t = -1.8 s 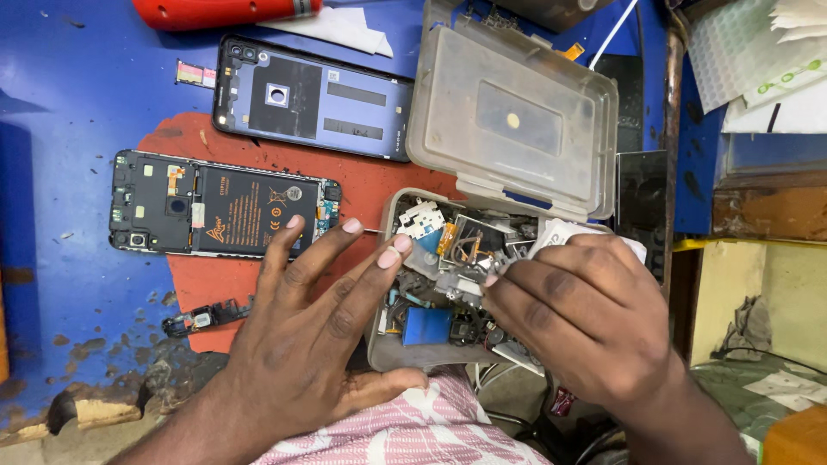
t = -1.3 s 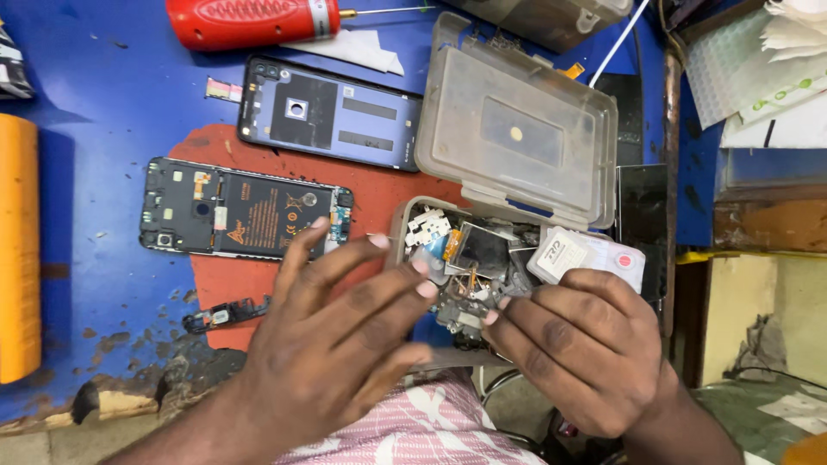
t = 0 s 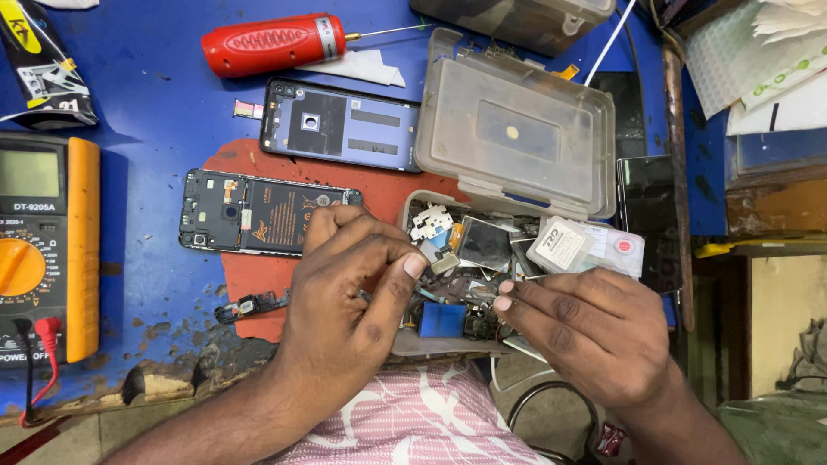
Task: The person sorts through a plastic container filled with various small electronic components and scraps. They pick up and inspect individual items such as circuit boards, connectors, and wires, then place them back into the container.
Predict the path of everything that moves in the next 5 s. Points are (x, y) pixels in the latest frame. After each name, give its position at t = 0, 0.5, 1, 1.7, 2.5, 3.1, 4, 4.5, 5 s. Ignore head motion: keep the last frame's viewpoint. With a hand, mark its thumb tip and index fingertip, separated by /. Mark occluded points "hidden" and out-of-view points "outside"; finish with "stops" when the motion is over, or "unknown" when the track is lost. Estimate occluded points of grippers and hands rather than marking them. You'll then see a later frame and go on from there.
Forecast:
left hand: (413, 261)/(414, 266) (417, 260)/(414, 262) (426, 267)/(432, 252) (428, 283)/(437, 258) (437, 309)/(457, 288) (438, 314)/(446, 301) (431, 309)/(449, 295) (410, 336)/(404, 315) (399, 354)/(400, 341)
right hand: (503, 310)/(503, 296) (510, 316)/(502, 297) (497, 320)/(492, 303) (498, 336)/(488, 321) (522, 300)/(541, 263) (519, 308)/(537, 298) (515, 299)/(528, 278) (505, 319)/(499, 293) (490, 321)/(440, 289)

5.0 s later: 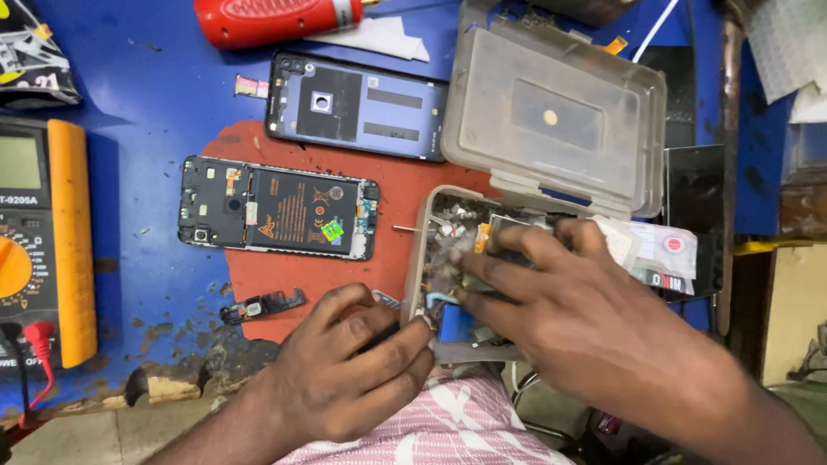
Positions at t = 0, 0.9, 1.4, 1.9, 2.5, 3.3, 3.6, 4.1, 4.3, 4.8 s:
small LCD with orange ribbon: (507, 235) (521, 230) (519, 232) (535, 234) (532, 231) stops
blue rectangular piece: (455, 323) hidden hidden (493, 320) (474, 305) stops
left hand: (422, 363)/(425, 351) (411, 371)/(419, 351) (411, 366)/(416, 351) (417, 366)/(413, 353) stops
right hand: (521, 329)/(467, 293) (495, 323)/(450, 285) (488, 350)/(459, 331) (560, 341)/(508, 300) (514, 290)/(496, 252) (521, 314)/(494, 273) (504, 301)/(477, 250) (520, 315)/(495, 274) (538, 349)/(524, 337) (536, 323)/(515, 299)

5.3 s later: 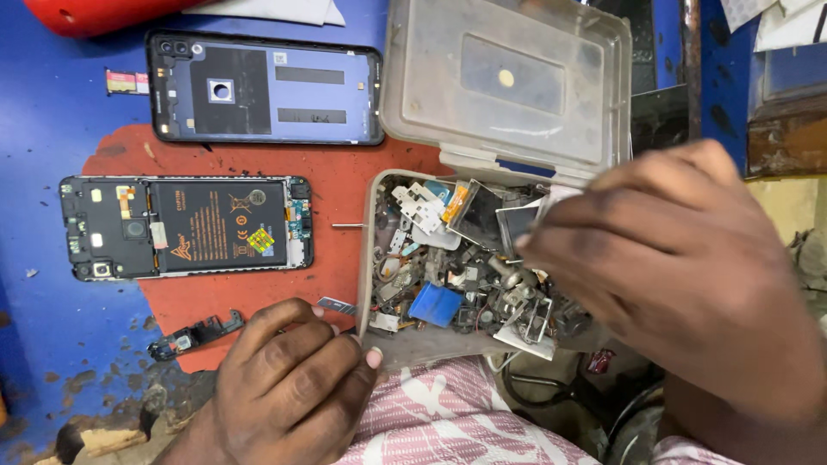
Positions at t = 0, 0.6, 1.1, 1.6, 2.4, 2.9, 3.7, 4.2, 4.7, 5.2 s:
clump of metal scraps with nozzle: (517, 291) (517, 291) (517, 291) (517, 291) (517, 282) (536, 279) (599, 260) (593, 256) (590, 251) (623, 255)
small white TRD case: (579, 234) (579, 234) (579, 234) (579, 234) (579, 234) (579, 234) (579, 234) (579, 234) (579, 234) (572, 254)
flat plastic packet with red seal: (561, 199) (633, 232) stops
left hand: (378, 358)/(369, 365) (387, 373)/(386, 369) (434, 340)/(453, 309) (433, 332)/(433, 311) (445, 303)/(469, 252) (445, 304)/(480, 240) (440, 294)/(474, 251) (470, 310)/(491, 282) (502, 360)/(489, 353) (470, 326)/(513, 279)
right hand: (532, 276)/(535, 242) (570, 368)/(577, 342) (565, 349)/(576, 334) (566, 339)/(592, 299) (571, 338)/(527, 298) (565, 321)/(570, 273) (688, 285)/(649, 243) (678, 281)/(654, 239) (662, 275)/(658, 231) (714, 288)/(699, 245)

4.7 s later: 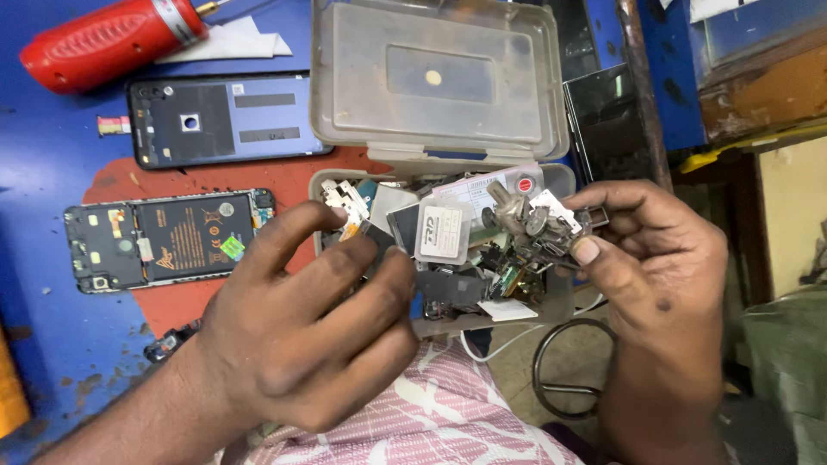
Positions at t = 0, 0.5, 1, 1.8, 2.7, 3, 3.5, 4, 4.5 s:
clump of metal scraps with nozzle: (540, 230) (573, 226) (564, 215) (560, 201) (565, 202) (565, 198) (560, 201) (554, 195) (563, 197)
small white TRD case: (442, 232) (451, 220) hidden hidden hidden (376, 204) stops
flat plastic packet with red seal: (491, 198) (491, 198) (423, 210) (398, 210) (396, 197) (411, 189) stops
left hand: (394, 325)/(370, 315) (382, 301)/(418, 254) (382, 287)/(411, 249) (406, 310)/(417, 293) (435, 304)/(453, 271) (461, 304)/(501, 265) (430, 306)/(451, 281) (404, 302)/(421, 283) (418, 320)/(437, 295)
right hand: (581, 237)/(579, 197) (627, 243)/(620, 204) (612, 229)/(602, 199) (601, 217)/(598, 191) (605, 214)/(602, 190) (608, 212)/(601, 187) (602, 211)/(597, 187) (595, 205)/(597, 185) (600, 207)/(603, 189)

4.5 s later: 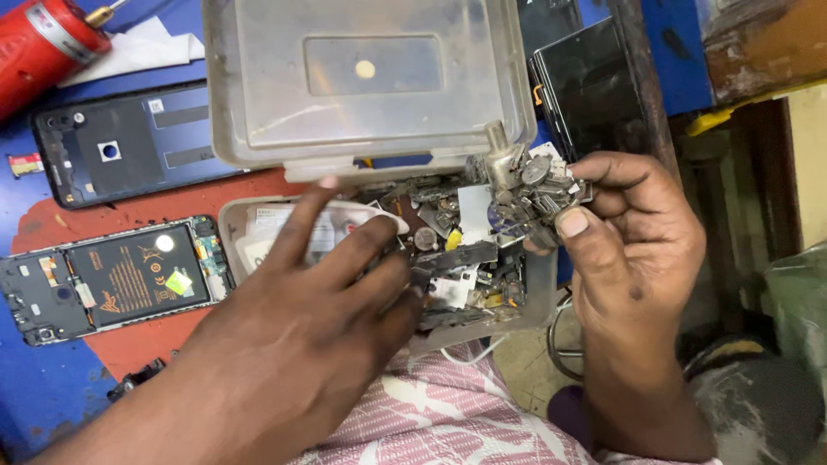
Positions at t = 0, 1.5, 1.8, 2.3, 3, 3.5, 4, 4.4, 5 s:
clump of metal scraps with nozzle: (530, 191) (529, 183) (530, 181) (530, 183) (597, 179) (668, 164) (558, 197) (588, 187) (625, 168)
left hand: (373, 347)/(396, 313) (335, 263)/(334, 230) (383, 276)/(399, 252) (384, 279)/(398, 267) (436, 309)/(449, 274) (426, 307)/(446, 273) (394, 331)/(411, 303) (375, 340)/(384, 320) (425, 304)/(442, 271)
right hand: (571, 205)/(577, 178) (577, 204)/(578, 177) (575, 203)/(579, 177) (574, 204)/(579, 174) (655, 205)/(643, 178) (695, 205)/(688, 174) (629, 227)/(612, 188) (648, 215)/(629, 181) (676, 199)/(640, 137)

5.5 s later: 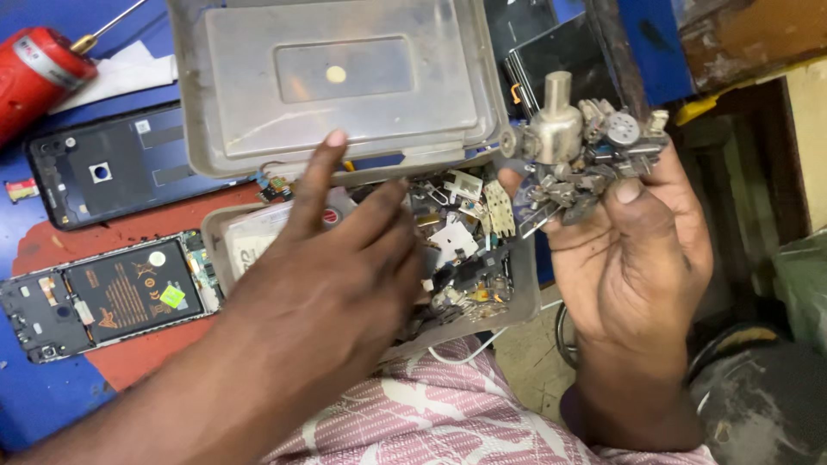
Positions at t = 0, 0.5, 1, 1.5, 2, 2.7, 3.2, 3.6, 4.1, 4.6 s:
clump of metal scraps with nozzle: (579, 158) (575, 163) (547, 169) (549, 165) (553, 165) (582, 182) (504, 220) (500, 216) (497, 212) (526, 213)
left hand: (387, 286)/(399, 249) (385, 311)/(423, 254) (383, 313)/(411, 266) (382, 325)/(393, 300) (401, 293)/(424, 262) (373, 275)/(416, 222) (368, 332)/(382, 308) (387, 325)/(405, 282) (413, 276)/(407, 255) (415, 303)/(420, 283)
right hand: (632, 191)/(606, 146) (626, 190)/(598, 146) (600, 196)/(599, 159) (602, 194)/(596, 154) (603, 194)/(598, 165) (640, 212)/(633, 179) (565, 236)/(568, 206) (554, 231)/(563, 206) (551, 227)/(562, 202) (581, 236)/(592, 204)

